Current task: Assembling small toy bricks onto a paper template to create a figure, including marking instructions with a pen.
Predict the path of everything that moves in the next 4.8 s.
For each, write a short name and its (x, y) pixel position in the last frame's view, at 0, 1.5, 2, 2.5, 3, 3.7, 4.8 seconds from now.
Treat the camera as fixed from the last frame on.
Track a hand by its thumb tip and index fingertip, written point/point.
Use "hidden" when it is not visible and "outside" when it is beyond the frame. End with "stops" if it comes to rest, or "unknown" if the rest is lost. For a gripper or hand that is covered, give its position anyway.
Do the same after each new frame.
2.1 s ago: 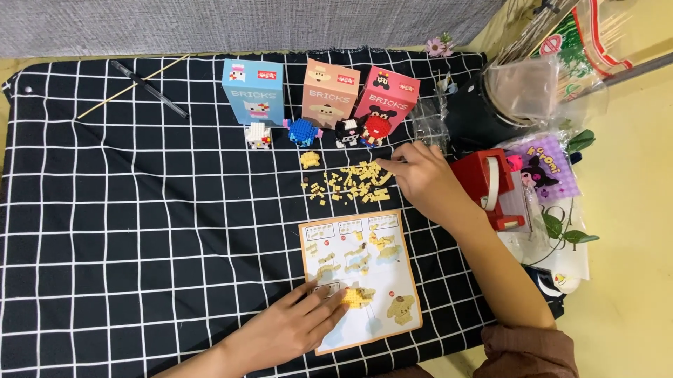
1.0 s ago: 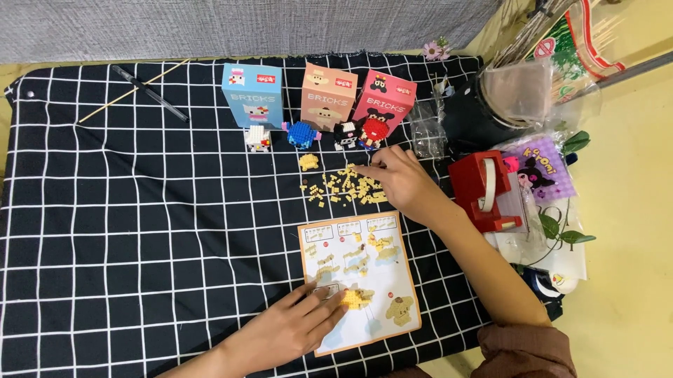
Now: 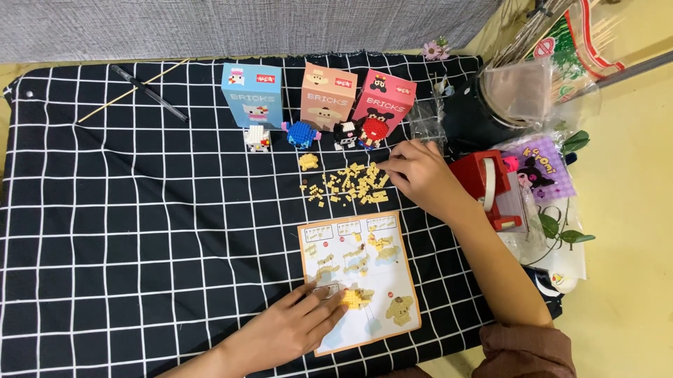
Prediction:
right hand: (390, 173)/(379, 166) (380, 180)/(378, 181) (373, 186)/(367, 174) (406, 179)/(399, 173) (402, 186)/(400, 188) (370, 194)/(359, 192) (386, 181)/(365, 188)

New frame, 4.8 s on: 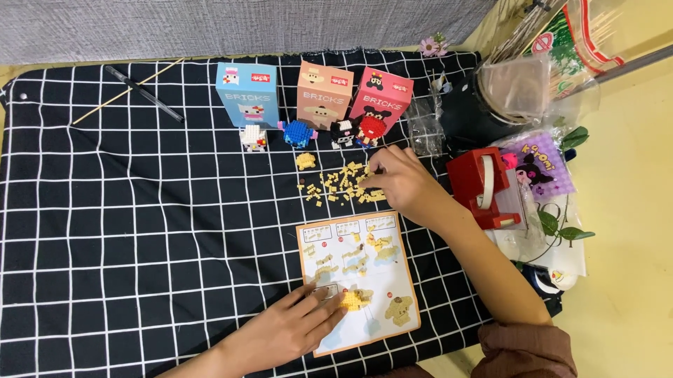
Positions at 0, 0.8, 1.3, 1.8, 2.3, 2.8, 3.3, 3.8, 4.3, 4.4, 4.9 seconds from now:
left hand: (324, 334)/(344, 310) (324, 335)/(344, 310) (325, 333)/(343, 310) (324, 334)/(344, 309) (321, 341)/(342, 311) (322, 341)/(343, 311) (320, 340)/(342, 311) (323, 336)/(342, 309) (323, 325)/(339, 299) (311, 285)/(324, 268) (303, 202)/(305, 177)
right hand: (384, 180)/(363, 187) (393, 191)/(374, 201) (385, 200)/(377, 199) (369, 200)/(370, 201) unknown

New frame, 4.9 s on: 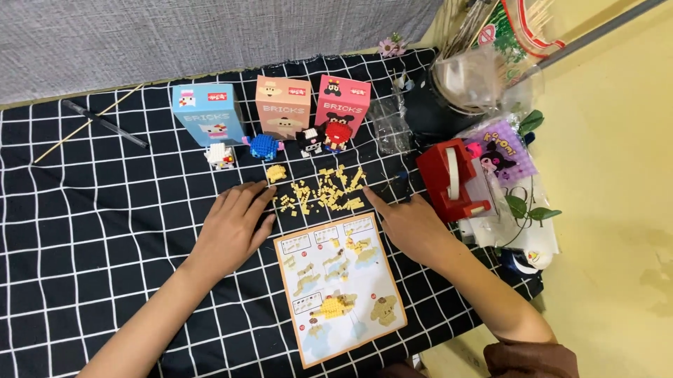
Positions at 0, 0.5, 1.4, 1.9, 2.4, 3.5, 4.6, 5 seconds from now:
left hand: (275, 214)/(275, 189) (280, 228)/(268, 185) (279, 227)/(274, 191) (280, 228)/(280, 196) (278, 228)/(277, 199) (274, 224)/(274, 206) (273, 223)/(273, 203) (298, 278)/(299, 274)
right hand: (387, 222)/(365, 192) (380, 205)/(354, 181) (362, 203)/(354, 197) (350, 193)/(327, 181) (346, 178)/(337, 177) (318, 206)/(316, 204) (337, 204)/(336, 202) (336, 200)/(335, 200)

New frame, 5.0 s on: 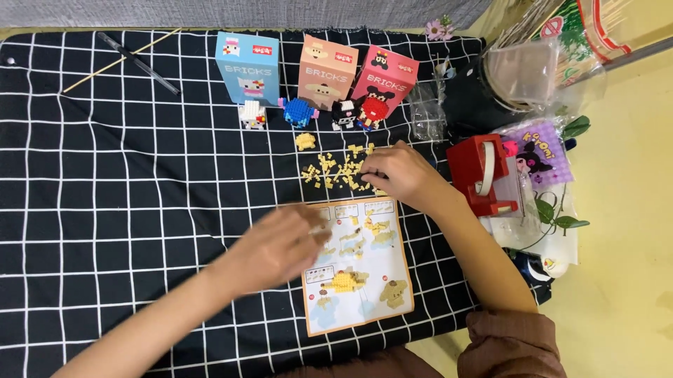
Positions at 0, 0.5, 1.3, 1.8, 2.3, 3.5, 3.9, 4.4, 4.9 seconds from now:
left hand: (322, 246)/(323, 243) (339, 309)/(337, 274) (346, 295)/(341, 270) (346, 295)/(341, 270) (346, 295)/(342, 269) (340, 293)/(337, 268) stops
right hand: (365, 177)/(363, 177) (391, 196)/(386, 187) (389, 187)/(387, 177) (394, 173)/(387, 158) (395, 157)/(389, 139) (389, 179)/(392, 168) (384, 193)/(382, 189) (381, 195)/(379, 193) (373, 194)/(365, 187)

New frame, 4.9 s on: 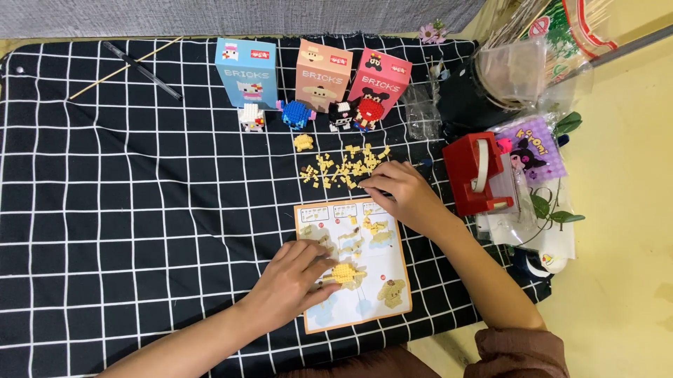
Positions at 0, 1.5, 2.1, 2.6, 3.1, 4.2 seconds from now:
left hand: (339, 288)/(335, 263) (338, 287)/(332, 262) (337, 284)/(332, 261) (336, 286)/(329, 264) (335, 285)/(326, 265) (323, 278)/(320, 269)
right hand: (369, 192)/(361, 185) (376, 227)/(371, 223) (374, 237)/(378, 241) (360, 246)/(346, 243) (355, 254)/(338, 253) (352, 251)/(338, 245)

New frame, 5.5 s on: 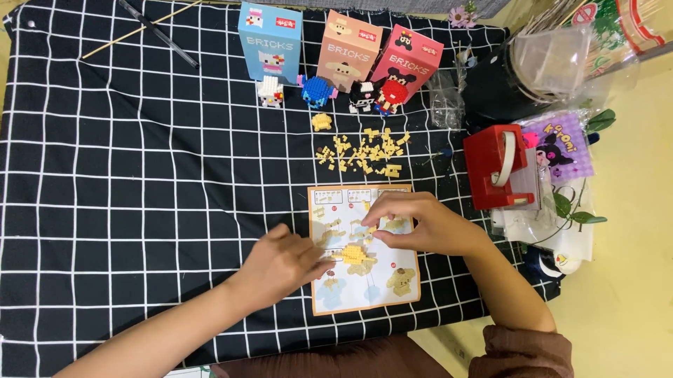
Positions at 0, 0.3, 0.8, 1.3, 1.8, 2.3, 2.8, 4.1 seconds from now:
left hand: (329, 263)/(318, 260) (336, 296)/(344, 291) (355, 306)/(358, 276) (352, 302)/(355, 272) (351, 304)/(355, 271) (351, 306)/(356, 270) (350, 304)/(355, 270) (351, 304)/(355, 264)
right hand: (377, 234)/(361, 230) (374, 243)/(361, 238) (359, 257)/(347, 255) (351, 250)/(340, 252) (348, 251)/(340, 256) (349, 250)/(341, 259) (341, 253)/(336, 260) (374, 230)/(361, 225)

